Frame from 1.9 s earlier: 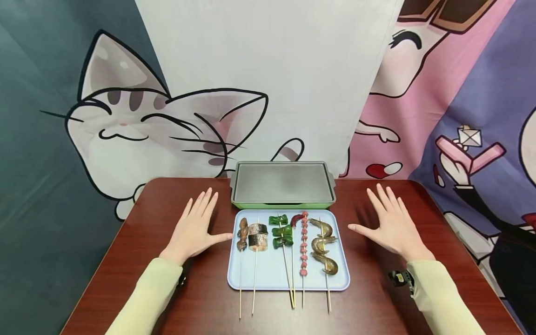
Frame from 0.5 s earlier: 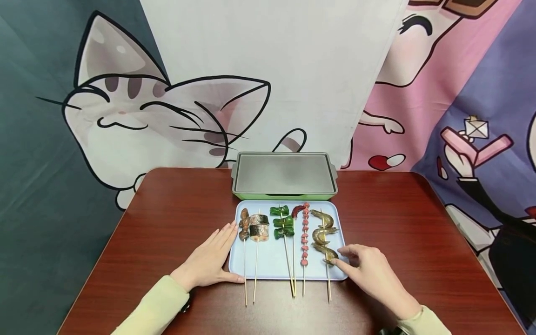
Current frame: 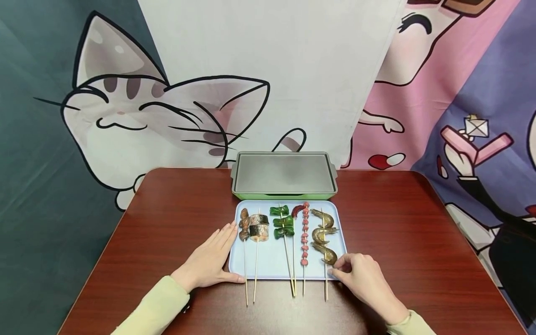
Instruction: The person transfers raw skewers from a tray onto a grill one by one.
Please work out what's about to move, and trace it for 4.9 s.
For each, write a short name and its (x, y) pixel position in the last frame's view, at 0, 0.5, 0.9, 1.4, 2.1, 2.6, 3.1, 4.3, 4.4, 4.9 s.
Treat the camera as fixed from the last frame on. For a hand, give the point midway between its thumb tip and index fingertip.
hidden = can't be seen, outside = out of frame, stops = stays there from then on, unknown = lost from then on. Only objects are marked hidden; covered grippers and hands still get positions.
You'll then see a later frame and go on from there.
shrimp skewer: (324, 244) (324, 243) (328, 242) (335, 239) (337, 192) (323, 173) (321, 177) stops
right hand: (333, 273) (327, 275) (337, 271) (344, 270) (346, 228) (329, 196) (327, 198) (327, 230) (324, 239) (310, 271)

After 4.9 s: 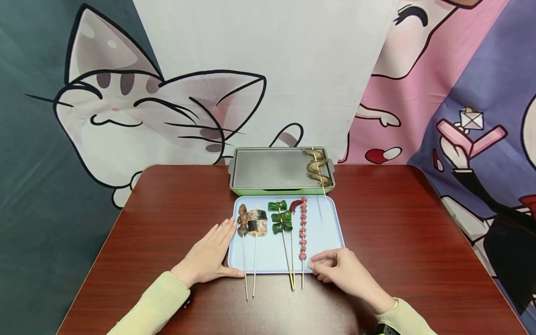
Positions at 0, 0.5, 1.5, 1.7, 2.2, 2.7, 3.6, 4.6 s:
small pink sausage skewer: (303, 239) (303, 238) (306, 239) (306, 240) (307, 233) (313, 189) (305, 174) (304, 176)
right hand: (309, 265) (301, 275) (304, 277) (306, 279) (311, 272) (315, 229) (309, 198) (308, 198)

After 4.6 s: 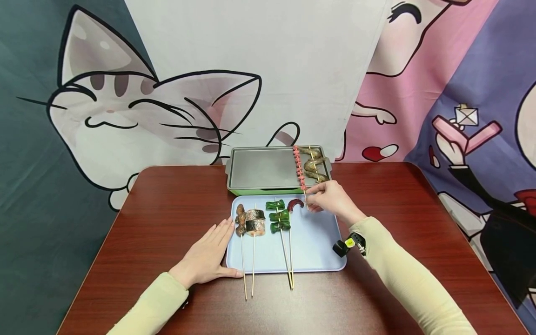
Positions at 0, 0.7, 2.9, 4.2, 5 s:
dark red octopus tentacle skewer: (291, 234) (291, 234) (290, 234) (291, 229) (287, 206)
right hand: (306, 197) (311, 200) (290, 253) (295, 252) (294, 230)

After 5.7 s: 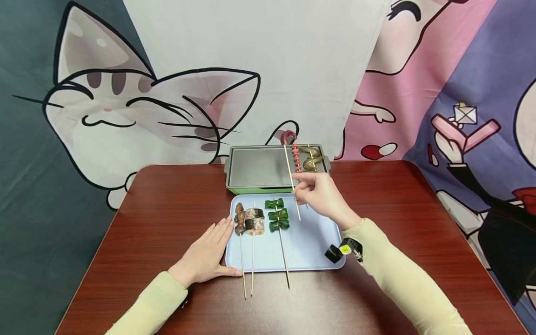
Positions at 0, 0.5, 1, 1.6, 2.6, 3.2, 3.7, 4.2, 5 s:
green pepper skewer: (279, 228) (279, 228) (279, 228) (279, 228) (279, 228) (279, 228) (279, 226) (279, 225) (269, 214)
right hand: (293, 184) (286, 181) (285, 182) (287, 184) (284, 248) (283, 254) (285, 252) (284, 251) (278, 243)

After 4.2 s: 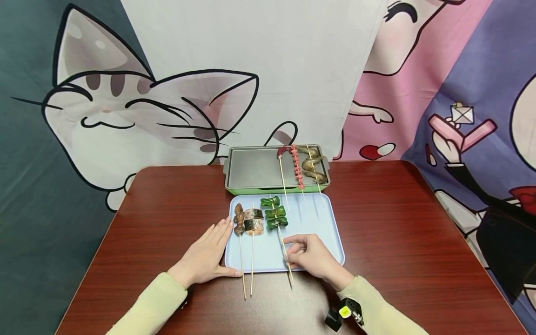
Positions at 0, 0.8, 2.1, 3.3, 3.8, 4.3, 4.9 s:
green pepper skewer: (278, 225) (268, 215) (270, 164) (270, 169) stops
right hand: (283, 251) (277, 243) (271, 184) (271, 185) (268, 186) (263, 226) (253, 258)

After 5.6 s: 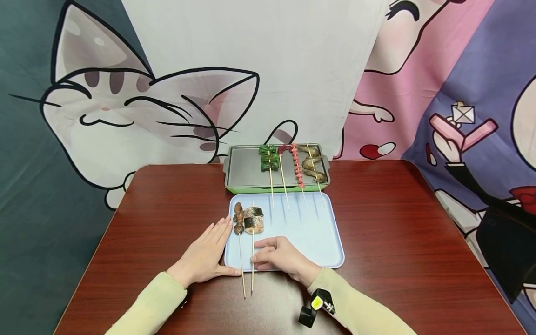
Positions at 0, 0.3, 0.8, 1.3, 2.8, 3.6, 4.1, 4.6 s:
skin-on fish skewer: (253, 232) (256, 230) (258, 231) (258, 229) (252, 170) stops
right hand: (252, 254) (257, 253) (260, 255) (261, 254) (251, 185) (254, 185) (255, 198) (256, 221)

